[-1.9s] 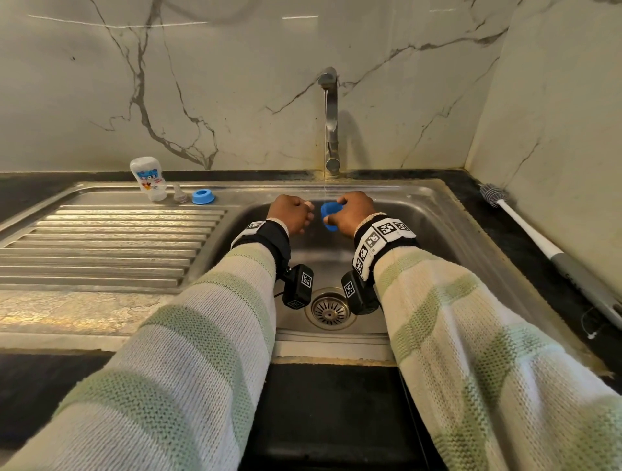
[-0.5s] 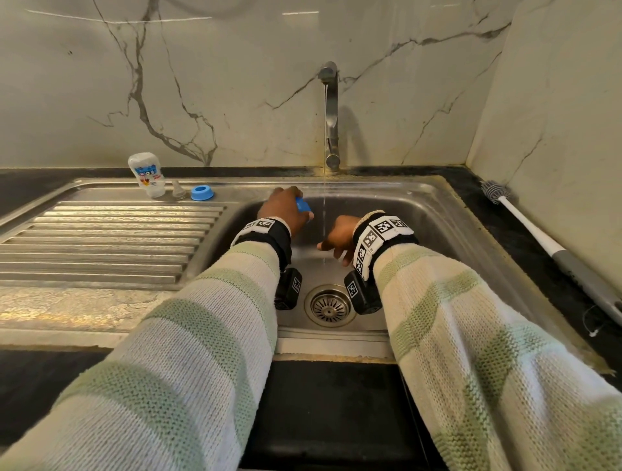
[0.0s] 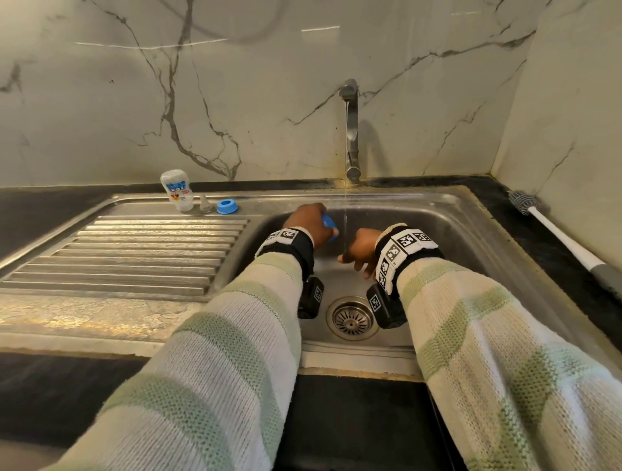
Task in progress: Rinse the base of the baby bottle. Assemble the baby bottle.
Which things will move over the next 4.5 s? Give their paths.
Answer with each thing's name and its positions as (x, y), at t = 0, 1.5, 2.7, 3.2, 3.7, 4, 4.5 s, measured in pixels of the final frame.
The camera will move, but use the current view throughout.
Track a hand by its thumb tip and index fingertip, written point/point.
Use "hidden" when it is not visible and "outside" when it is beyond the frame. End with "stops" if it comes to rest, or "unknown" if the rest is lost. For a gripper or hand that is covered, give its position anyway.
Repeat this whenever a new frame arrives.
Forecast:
blue dome bottle cap: (328, 224) (255, 202) (248, 197) stops
left hand: (334, 232)/(322, 214) (250, 201)/(247, 190) (334, 173)/(346, 157) (328, 172)/(338, 172) (327, 238)/(323, 245) (340, 235)/(339, 236) (341, 256)/(340, 243)
right hand: (338, 258)/(352, 260) (327, 260)/(339, 262) (346, 255)/(358, 252) (347, 256)/(362, 253) (353, 253)/(367, 251) (378, 232)/(385, 230) (376, 255)/(377, 249)

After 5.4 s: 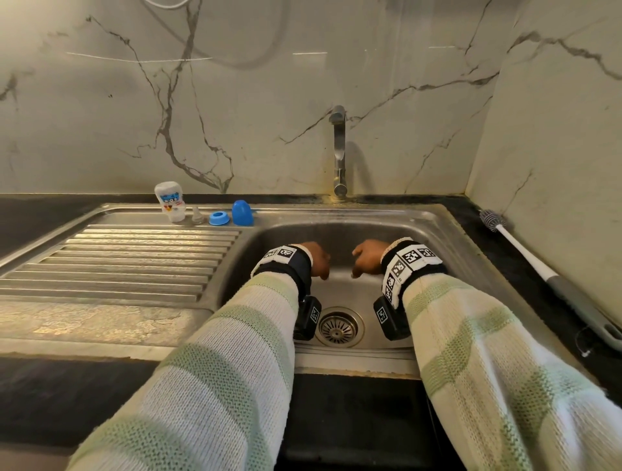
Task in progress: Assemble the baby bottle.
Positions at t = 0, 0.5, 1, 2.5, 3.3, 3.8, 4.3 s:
blue screw ring: (219, 218) (219, 218) (219, 218) (219, 218) (265, 212) (298, 208) (309, 220)
clear bottle nipple: (197, 215) (197, 215) hidden (283, 233) (289, 235) (333, 221) (359, 215)
left hand: (325, 276)/(323, 262) (322, 238)/(318, 246) (207, 192)/(199, 194) (226, 214)/(213, 209) (216, 205)/(208, 194) (300, 220)/(295, 199) (312, 243)/(309, 223)
right hand: (354, 275)/(355, 259) (340, 257)/(345, 259) (290, 259)/(291, 268) (279, 234)/(286, 240) (289, 237)/(296, 242) (326, 223)/(336, 232) (354, 229)/(368, 238)

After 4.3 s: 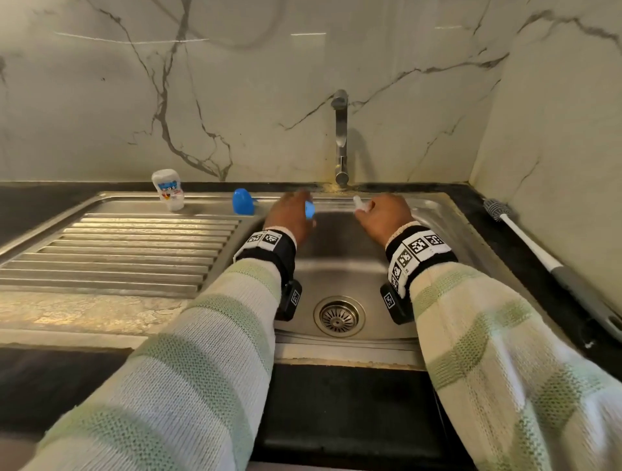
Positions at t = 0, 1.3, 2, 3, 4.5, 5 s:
blue screw ring: (309, 210) (331, 231) (328, 228) (330, 222) (335, 223) (335, 214)
clear bottle nipple: (361, 204) (328, 235) (327, 230) (329, 222) (334, 223) (335, 214)
left hand: (312, 233)/(310, 213) (330, 233)/(335, 225) (331, 229)/(336, 221) (331, 223)/(337, 216) (333, 227)/(338, 216) (337, 217)/(338, 210)
right hand: (355, 218)/(370, 228) (326, 240)/(336, 247) (331, 229)/(335, 228) (343, 222)/(339, 226) (342, 229)/(336, 225) (333, 218)/(335, 218)

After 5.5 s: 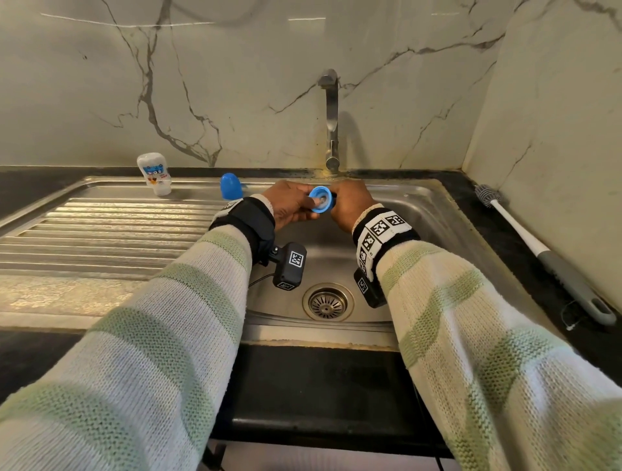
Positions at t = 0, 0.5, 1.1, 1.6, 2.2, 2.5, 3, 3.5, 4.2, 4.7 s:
blue screw ring: (321, 199) (320, 195) (320, 199) (315, 210) (320, 208) (323, 213) (328, 247) (329, 205) (326, 227) (285, 214)
clear bottle nipple: (321, 200) (321, 196) (322, 200) (317, 210) (321, 208) (333, 201) (333, 236) (337, 196) (333, 217) (294, 205)
left hand: (320, 203)/(323, 196) (321, 198)/(322, 192) (316, 203)/(321, 192) (315, 210)/(319, 203) (316, 212)/(319, 207) (309, 211)/(321, 201) (308, 234)/(305, 229) (305, 229)/(304, 221) (300, 222)/(293, 225) (231, 150)/(229, 153)
right hand: (320, 204)/(321, 203) (325, 202)/(323, 201) (325, 207)/(323, 208) (325, 214)/(323, 216) (323, 196)/(319, 205) (322, 205)/(334, 192) (329, 244)/(336, 234) (326, 216)/(337, 207) (325, 231)/(336, 224) (281, 218)/(294, 209)

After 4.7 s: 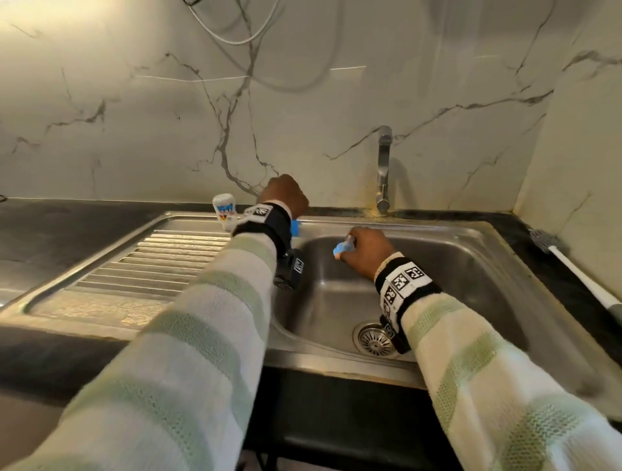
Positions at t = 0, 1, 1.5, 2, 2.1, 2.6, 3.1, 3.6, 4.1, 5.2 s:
blue screw ring: (339, 251) (318, 261) (326, 249) (414, 234) (413, 234) (404, 236) (404, 246) (397, 258) (393, 249) (391, 247)
clear bottle nipple: (348, 243) (326, 253) (334, 243) (427, 229) (426, 231) (417, 234) (413, 244) (408, 255) (404, 250) (403, 247)
clear printed baby bottle: (225, 211) (227, 215) (265, 186) (378, 220) (376, 227) (359, 236) (365, 246) (371, 255) (369, 249) (370, 240)
left hand: (294, 194)/(291, 196) (230, 212)/(221, 193) (269, 173)/(252, 156) (377, 217)/(357, 205) (375, 223)/(359, 212) (355, 227)/(345, 223) (369, 258)/(359, 237) (362, 240)/(359, 250) (361, 234)/(360, 246) (360, 219)/(362, 229)
right hand: (336, 254)/(347, 246) (314, 266)/(323, 257) (324, 255)/(335, 249) (409, 240)/(420, 231) (411, 241)/(420, 227) (404, 245)/(406, 227) (400, 258)/(411, 260) (398, 266)/(398, 252) (393, 260)/(395, 242) (394, 250)/(392, 241)

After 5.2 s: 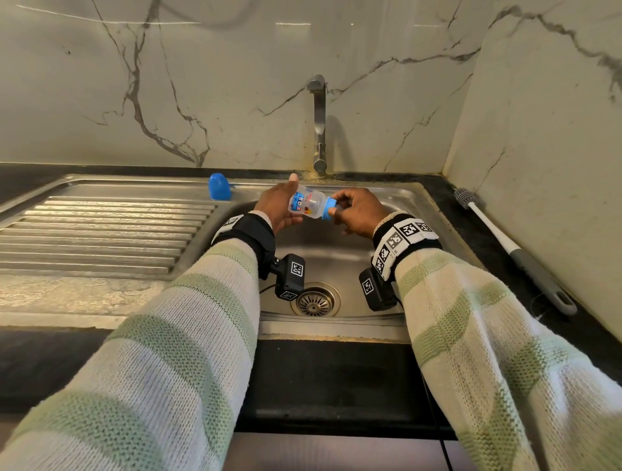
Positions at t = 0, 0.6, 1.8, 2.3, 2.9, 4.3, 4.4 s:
blue screw ring: (328, 209) (333, 209) (333, 209) (337, 208) (336, 199) (337, 209) (337, 209)
clear bottle nipple: (340, 209) hidden hidden hidden hidden (342, 197) (343, 196)
clear printed baby bottle: (307, 202) (311, 206) (311, 208) (313, 205) (316, 204) (333, 233) (334, 233)
left hand: (296, 179)/(299, 191) (303, 182)/(299, 199) (303, 184)/(302, 198) (307, 199)/(306, 191) (321, 209)/(304, 197) (330, 223)/(323, 226) (328, 221)/(322, 225)
right hand: (330, 212)/(329, 203) (335, 206)/(333, 202) (330, 209)/(332, 209) (335, 208)/(334, 210) (343, 193)/(363, 193) (326, 222)/(346, 184) (327, 221)/(346, 184)

